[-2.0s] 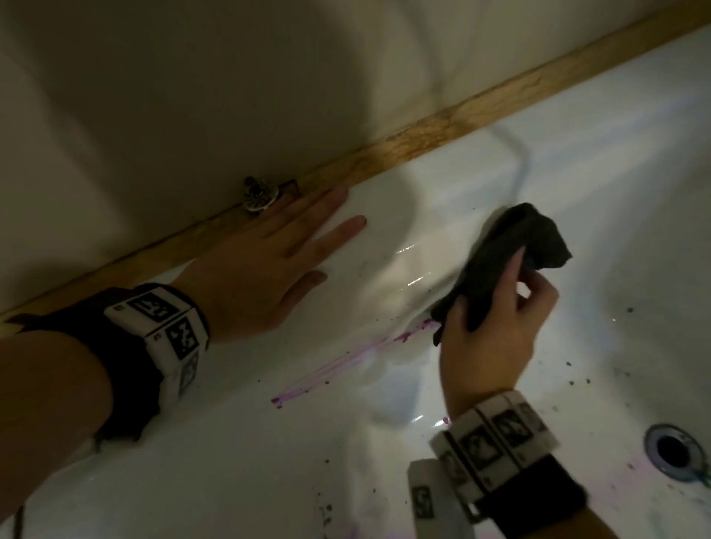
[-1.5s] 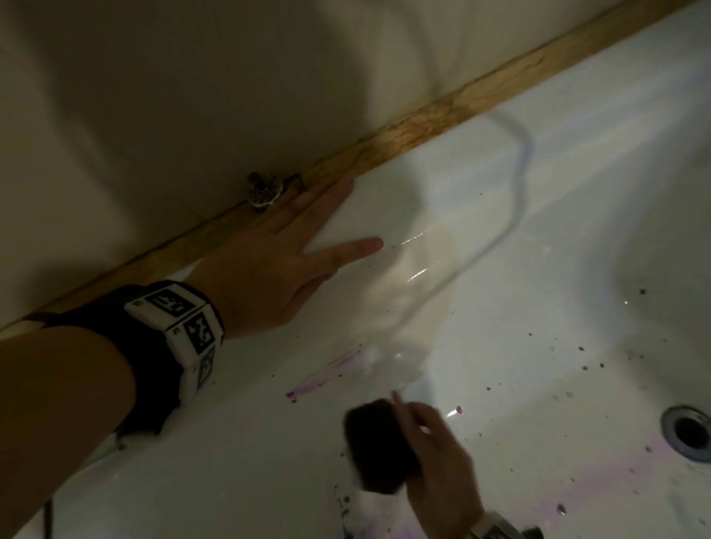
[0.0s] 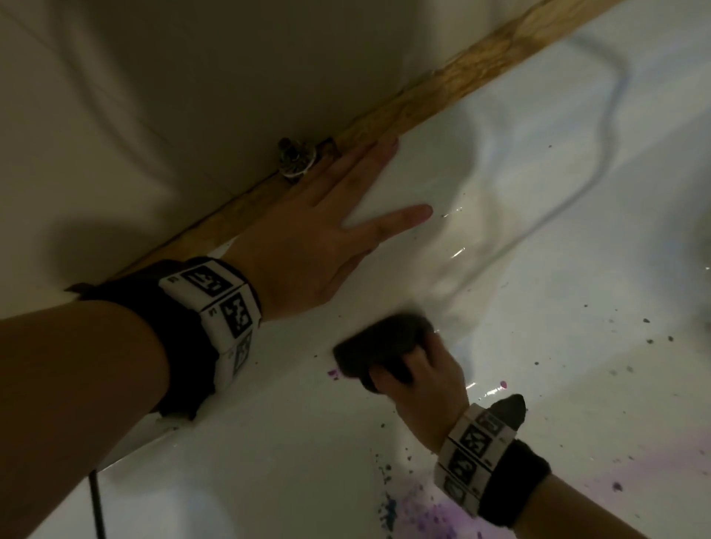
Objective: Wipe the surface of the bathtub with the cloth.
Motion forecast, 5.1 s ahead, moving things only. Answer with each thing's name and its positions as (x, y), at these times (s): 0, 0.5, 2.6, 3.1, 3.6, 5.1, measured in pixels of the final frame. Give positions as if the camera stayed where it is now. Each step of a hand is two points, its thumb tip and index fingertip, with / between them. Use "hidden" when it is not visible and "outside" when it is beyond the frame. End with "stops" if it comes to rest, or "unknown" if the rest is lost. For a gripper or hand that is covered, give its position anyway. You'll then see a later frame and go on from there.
dark cleaning cloth: (382, 348) (380, 398) (440, 381) (555, 424) (555, 425) (427, 372)
right hand: (383, 360)/(370, 360) (377, 429)/(372, 423) (486, 451)/(456, 412) (574, 466)/(537, 413) (567, 467)/(532, 414) (427, 354)/(425, 364)

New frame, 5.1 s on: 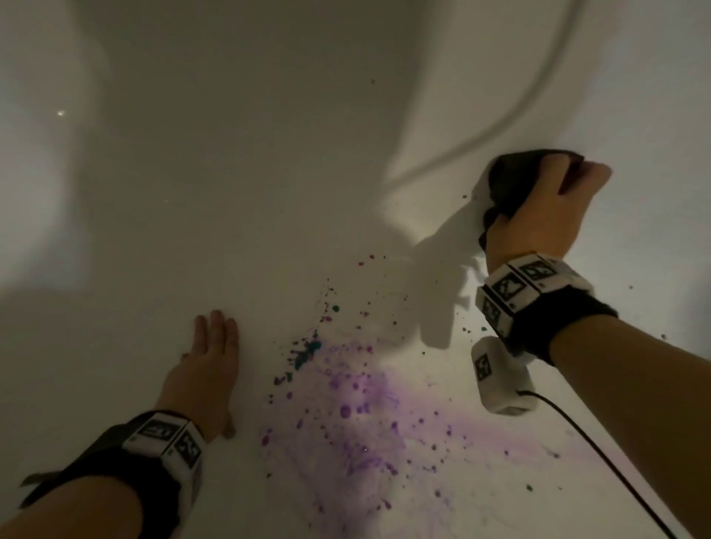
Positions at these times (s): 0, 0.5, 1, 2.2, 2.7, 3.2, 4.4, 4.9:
dark cleaning cloth: (522, 187) (375, 305) (363, 258) (316, 367) (304, 367) (287, 357) (265, 334) (263, 335)
left hand: (240, 429)/(224, 314) (238, 431)/(222, 315) (233, 428)/(222, 313) (222, 394)/(224, 313) (226, 395)/(224, 314) (228, 416)/(226, 315) (189, 486)/(203, 366) (187, 486)/(202, 366)
right hand: (546, 159)/(541, 164) (386, 310)/(374, 281) (376, 270)/(370, 236) (346, 384)/(324, 379) (357, 416)/(323, 390) (317, 383)/(286, 354) (293, 366)/(265, 338) (296, 353)/(270, 333)

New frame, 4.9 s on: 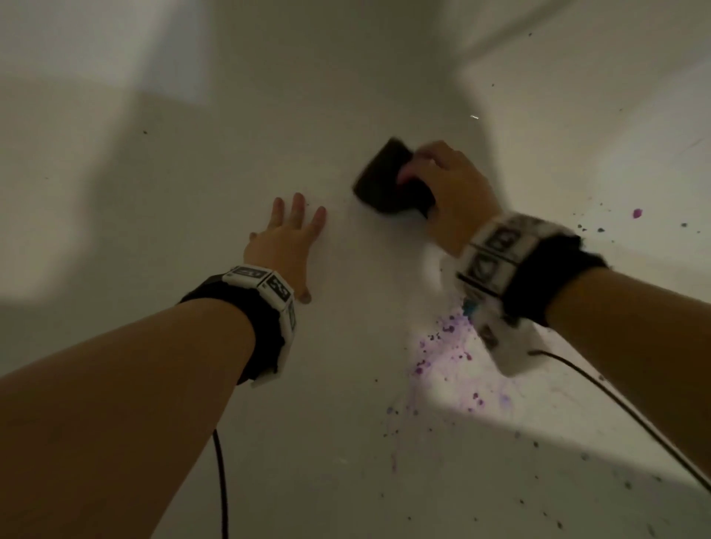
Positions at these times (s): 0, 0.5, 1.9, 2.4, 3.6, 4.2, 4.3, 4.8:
dark cleaning cloth: (391, 181) (381, 324) (644, 206) (591, 185) (518, 223) (480, 239) (452, 255) (453, 230)
left hand: (302, 301)/(319, 208) (305, 301)/(308, 201) (375, 311)/(404, 219) (375, 310)/(404, 220) (372, 311)/(403, 219) (373, 310)/(405, 218) (374, 310)/(405, 218) (342, 367)/(344, 254)
right hand: (419, 205)/(397, 181) (396, 342)/(383, 345) (632, 210)/(664, 173) (589, 185)/(592, 156) (523, 241)/(516, 203) (485, 267)/(476, 229) (461, 290)/(444, 253) (467, 251)/(448, 210)

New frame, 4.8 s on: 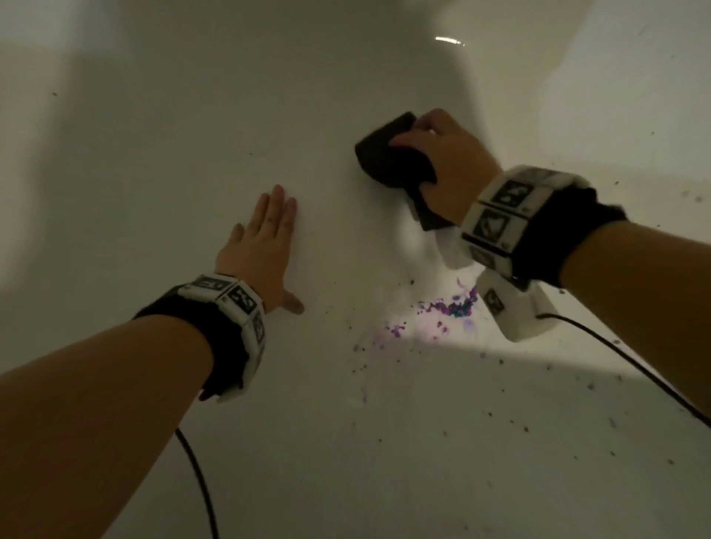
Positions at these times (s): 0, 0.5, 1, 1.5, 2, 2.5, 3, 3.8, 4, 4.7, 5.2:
dark cleaning cloth: (397, 159) (372, 310) (335, 363) (346, 496) (414, 277) (572, 385) hidden hidden hidden hidden hidden
left hand: (304, 314)/(290, 201) (298, 311)/(291, 198) (282, 312)/(291, 197) (281, 311)/(291, 196) (277, 310)/(290, 197) (451, 291)/(389, 311) unknown
right hand: (413, 179)/(389, 138) (382, 308)/(355, 301) (346, 370)/(318, 364) (350, 471)/(327, 441) (430, 297)/(404, 255) (609, 421)/(531, 308) unknown

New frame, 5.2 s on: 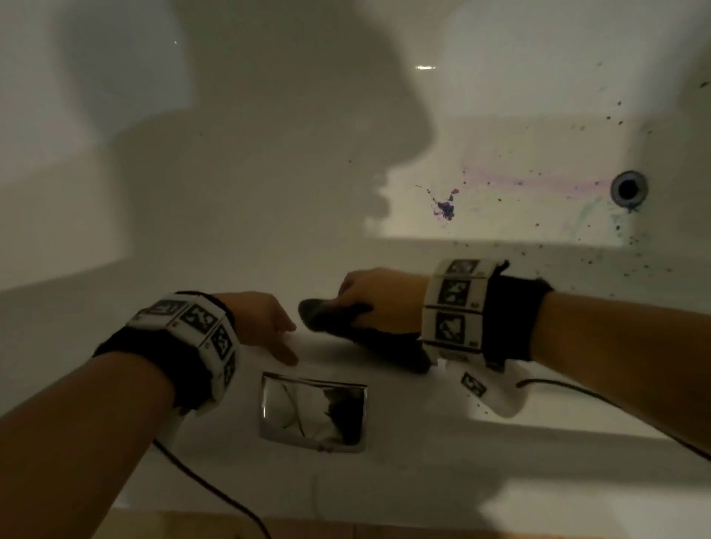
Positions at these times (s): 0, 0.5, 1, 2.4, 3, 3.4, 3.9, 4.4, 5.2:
dark cleaning cloth: (361, 331) (445, 318) (372, 331) (479, 333) (440, 323) (430, 252) (375, 274) (371, 228) (313, 156)
left hand: (301, 358)/(299, 335) (299, 355)/(307, 325) (300, 357)/(308, 313) (373, 340)/(367, 316) (364, 321)/(369, 311) (354, 295)/(361, 284) (326, 247)/(335, 219) (312, 226)/(330, 198) (317, 216)/(324, 202)
right hand: (339, 318)/(317, 313) (402, 312)/(418, 308) (341, 323)/(352, 318) (460, 336)/(458, 331) (434, 314)/(407, 303) (420, 254)/(435, 245) (367, 269)/(374, 264) (376, 247)/(365, 221) (316, 163)/(316, 151)

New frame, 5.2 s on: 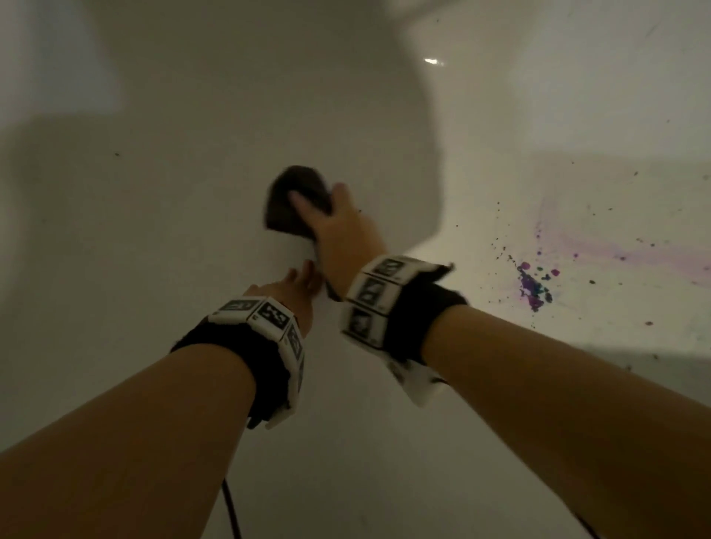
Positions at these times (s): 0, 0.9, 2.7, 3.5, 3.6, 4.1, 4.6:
dark cleaning cloth: (299, 204) (408, 323) (489, 338) (505, 279) (571, 232) (475, 213) (625, 188)
left hand: (301, 304)/(314, 274) (291, 309)/(321, 272) (442, 296)/(457, 259) (432, 293)/(457, 256) (439, 290)/(458, 255) (446, 272)/(440, 179) (447, 271)/(443, 180)
right hand: (303, 217)/(304, 196) (412, 328)/(413, 311) (487, 347)/(465, 320) (524, 301)/(506, 263) (579, 266)/(573, 220) (484, 232)/(476, 203) (618, 218)/(638, 161)

